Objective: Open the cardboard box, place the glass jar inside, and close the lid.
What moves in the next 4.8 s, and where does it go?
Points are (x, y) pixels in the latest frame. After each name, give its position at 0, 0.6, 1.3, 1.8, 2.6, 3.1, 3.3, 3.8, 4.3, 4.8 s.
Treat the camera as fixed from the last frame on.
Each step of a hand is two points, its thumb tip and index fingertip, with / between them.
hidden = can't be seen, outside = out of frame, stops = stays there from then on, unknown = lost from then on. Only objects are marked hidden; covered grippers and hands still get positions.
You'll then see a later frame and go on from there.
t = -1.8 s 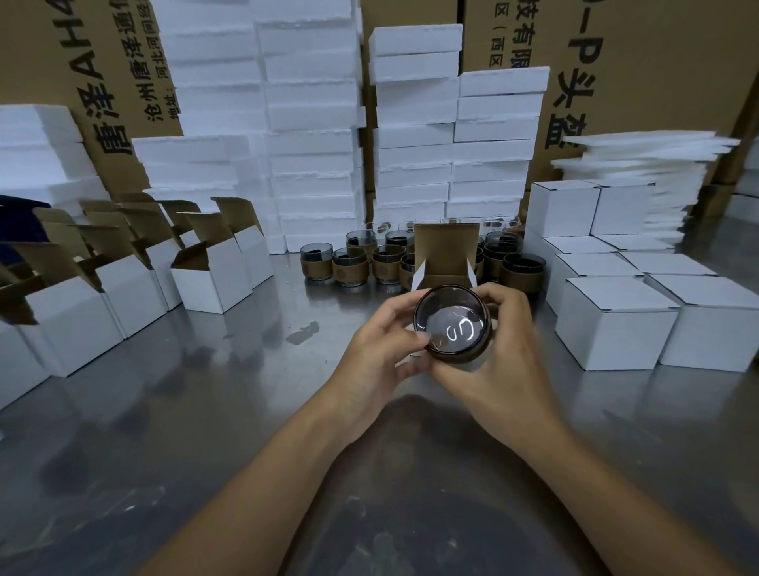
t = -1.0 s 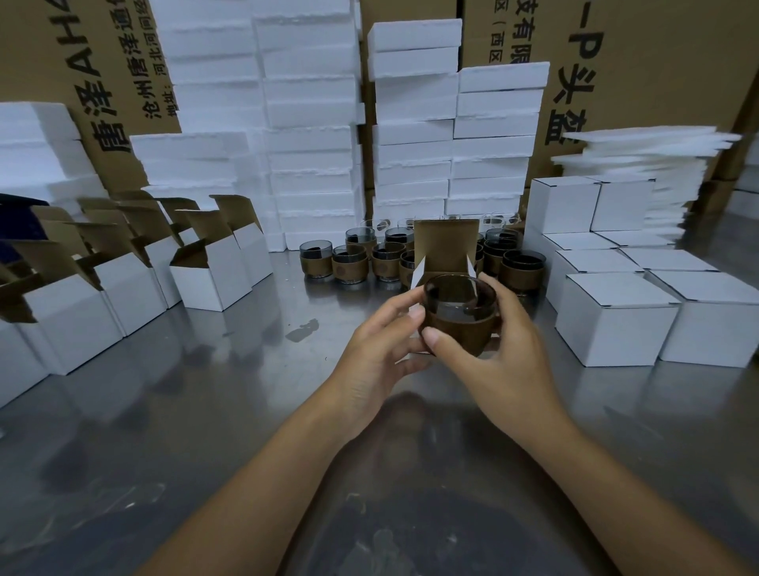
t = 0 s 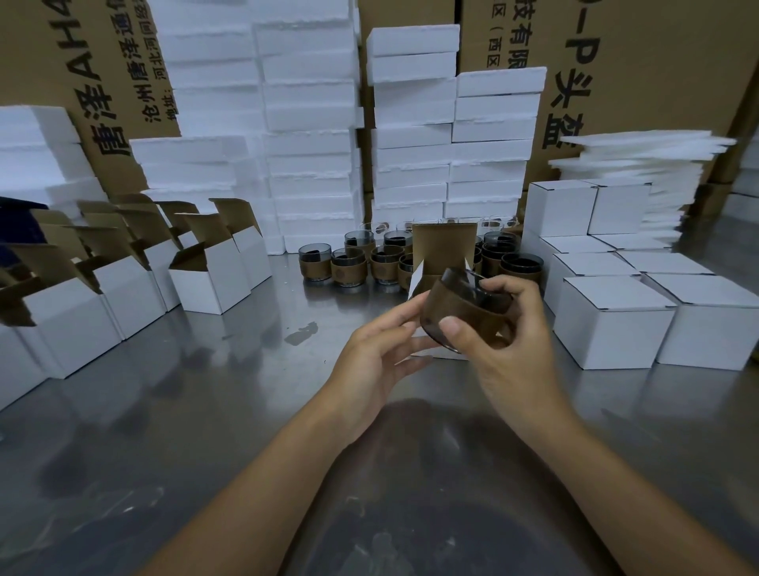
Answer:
glass jar with brown sleeve: (467, 312) (461, 305) (459, 301) (464, 294) (470, 291) (458, 312) (446, 325) (454, 344) stops
small white cardboard box: (436, 273) (436, 273) (443, 331) (454, 345) (451, 352) (458, 357) (453, 360) (460, 361) (456, 365) (453, 367)
left hand: (415, 325)/(438, 294) (423, 333)/(426, 296) (427, 339)/(418, 329) (441, 336)/(425, 339) (443, 337)/(424, 343) (455, 345)/(434, 343) (455, 344)/(430, 340) (424, 303)/(408, 259) (427, 326)/(420, 281) (410, 305)/(430, 313)
right hand: (435, 317)/(475, 287) (426, 332)/(473, 281) (440, 328)/(472, 271) (445, 311)/(478, 261) (443, 323)/(453, 301) (447, 321)/(453, 322) (457, 317)/(463, 353) (492, 293)/(510, 271) (468, 318)/(471, 289) (451, 301)/(451, 307)

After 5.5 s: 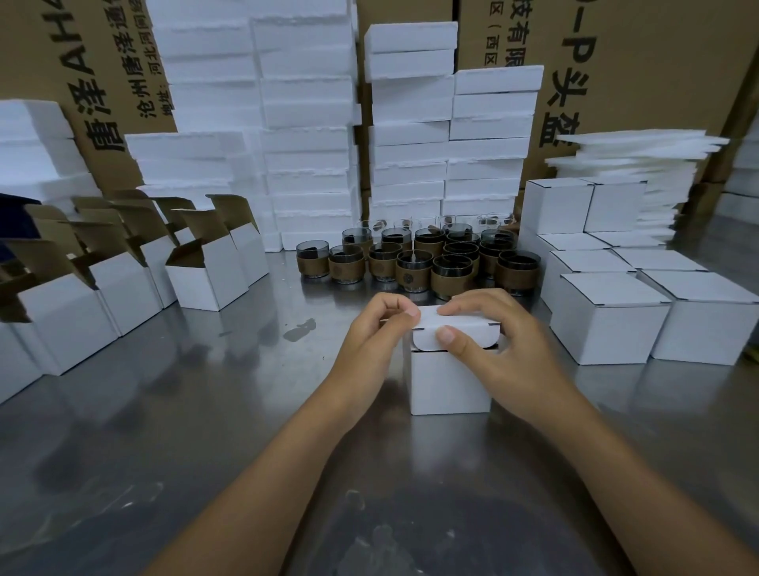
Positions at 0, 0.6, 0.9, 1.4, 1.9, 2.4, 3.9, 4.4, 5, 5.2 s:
small white cardboard box: (451, 362) (448, 359) (443, 354) (445, 338) (509, 255) (660, 227) (631, 220) stops
left hand: (419, 307)/(422, 318) (423, 320)/(418, 300) (420, 315)/(401, 288) (409, 320)/(394, 297) (419, 331)/(415, 314) (434, 356)/(440, 343) (403, 337)/(414, 337) (280, 293)/(282, 281) (203, 279)/(191, 263) (206, 279)/(197, 272)
right hand: (442, 329)/(436, 309) (470, 307)/(444, 289) (451, 313)/(446, 310) (428, 355)/(493, 282) (507, 259)/(575, 190) (642, 217)/(720, 181) (463, 348)/(460, 355) (458, 347)/(452, 351) (451, 361)/(442, 356) (451, 357)/(447, 359)

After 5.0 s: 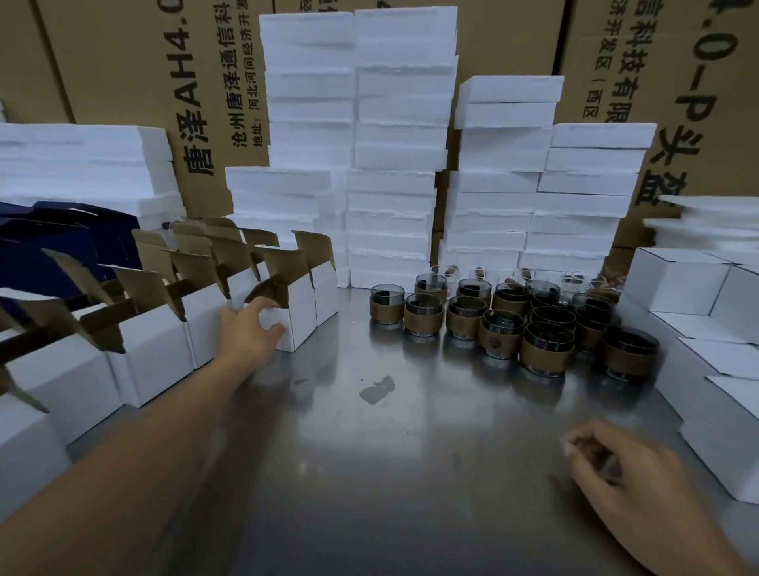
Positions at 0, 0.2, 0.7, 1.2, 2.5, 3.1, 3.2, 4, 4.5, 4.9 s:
small white cardboard box: (285, 310) (274, 316) (464, 376) (523, 417) (535, 408) (565, 413) (563, 414) (602, 397) stops
glass jar with brown sleeve: (547, 349) (547, 349) (547, 349) (547, 349) (575, 381) (657, 391) (632, 408) (601, 440) (590, 413) (591, 417)
left hand: (282, 319)/(271, 300) (286, 320)/(277, 310) (473, 367)/(466, 362) (521, 414)/(512, 403) (516, 403)/(497, 370) (535, 415)/(525, 369) (532, 412)/(530, 370) (550, 425)/(567, 410) (552, 421)/(551, 394) (549, 424)/(554, 398)
right hand: (563, 465)/(563, 464) (565, 461)/(567, 467) (570, 451)/(574, 461) (569, 448)/(578, 461) (553, 395)/(580, 380) (586, 404)/(697, 354) (566, 426)/(665, 385) (559, 455)/(623, 415) (599, 408)/(574, 403) (599, 418)/(583, 390)

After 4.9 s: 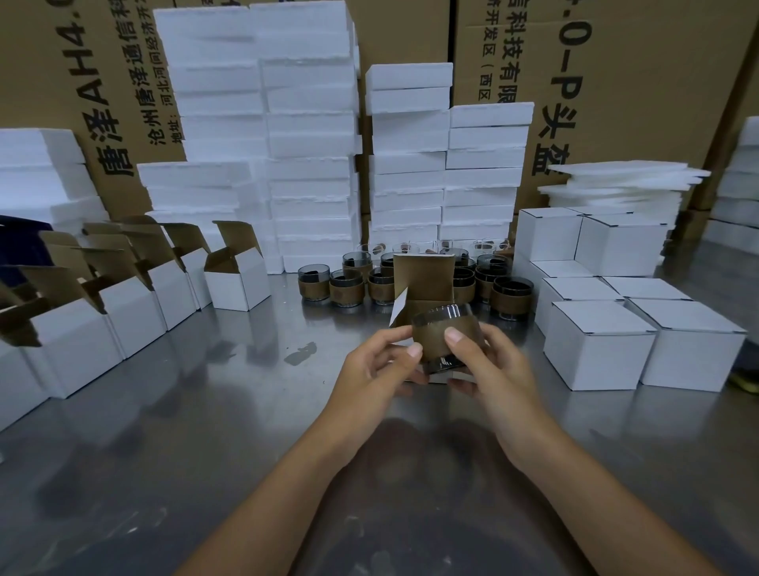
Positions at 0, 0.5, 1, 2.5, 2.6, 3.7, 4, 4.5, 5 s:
small white cardboard box: (417, 306) (417, 306) (417, 306) (417, 306) (417, 306) (417, 306) (417, 306) (416, 344) (452, 380)
glass jar with brown sleeve: (447, 337) (454, 351) (446, 356) (434, 341) (439, 342) (438, 343) (451, 332) (447, 322) (465, 313)
left hand: (417, 348)/(421, 328) (422, 342)/(438, 341) (451, 374)/(441, 336) (415, 330)/(427, 340) (414, 330)/(429, 342) (386, 328)/(413, 318) (407, 353)/(411, 315) (409, 345)/(406, 337) (431, 355)/(422, 363)
right hand: (445, 333)/(445, 319) (413, 369)/(460, 308) (418, 384)/(451, 312) (425, 352)/(439, 318) (435, 339)/(443, 322) (409, 379)/(456, 309) (422, 364)/(457, 318) (421, 357)/(462, 323) (442, 344)/(473, 312)

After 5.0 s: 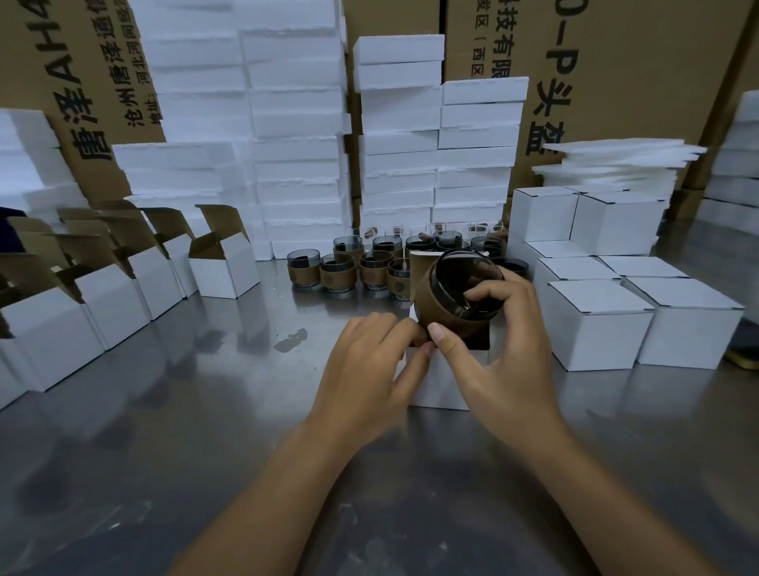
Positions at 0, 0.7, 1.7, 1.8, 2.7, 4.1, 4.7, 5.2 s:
small white cardboard box: (446, 362) (443, 363) (445, 368) (445, 368) (444, 370) (435, 367) (431, 363) (489, 282)
glass jar with brown sleeve: (459, 293) (447, 316) (445, 342) (445, 342) hidden hidden hidden hidden
left hand: (424, 338)/(415, 347) (430, 350)/(416, 353) (416, 317)/(401, 284) (419, 322)/(398, 290) (400, 314)/(421, 315) (409, 345)/(407, 297) (407, 336)/(398, 305) (392, 328)/(393, 314)
right hand: (435, 326)/(468, 292) (431, 338)/(440, 338) (474, 301)/(483, 284) (461, 312)/(468, 290) (478, 304)/(457, 306) (462, 315)/(452, 308) (397, 375)/(437, 316) (476, 281)/(511, 230)

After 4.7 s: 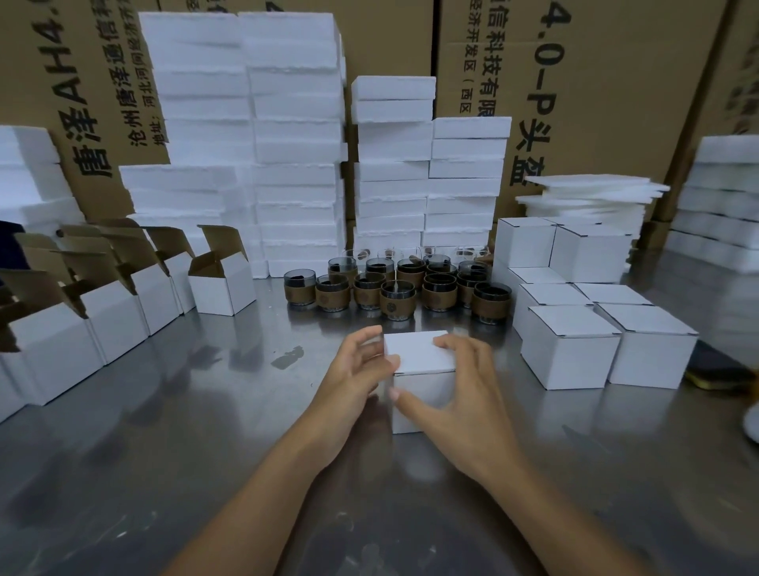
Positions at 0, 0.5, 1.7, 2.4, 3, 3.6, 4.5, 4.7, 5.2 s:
small white cardboard box: (422, 380) (474, 307) (538, 250) stops
small white cardboard box: hidden hidden hidden outside outside outside (392, 351) (417, 345) (410, 369)
left hand: (400, 354)/(392, 325) (386, 346)/(388, 333) (392, 348)/(397, 336) (385, 361)/(395, 355) outside outside (422, 347)/(430, 312) (446, 347)/(444, 326) (425, 380)/(372, 309)
right hand: (391, 391)/(428, 336) (464, 304)/(494, 260) (509, 235)/(535, 209) (442, 388)/(437, 389) (435, 398)/(432, 402) (436, 399)/(435, 404) (413, 402)/(442, 317) (422, 396)/(454, 314) (414, 388)/(437, 326)

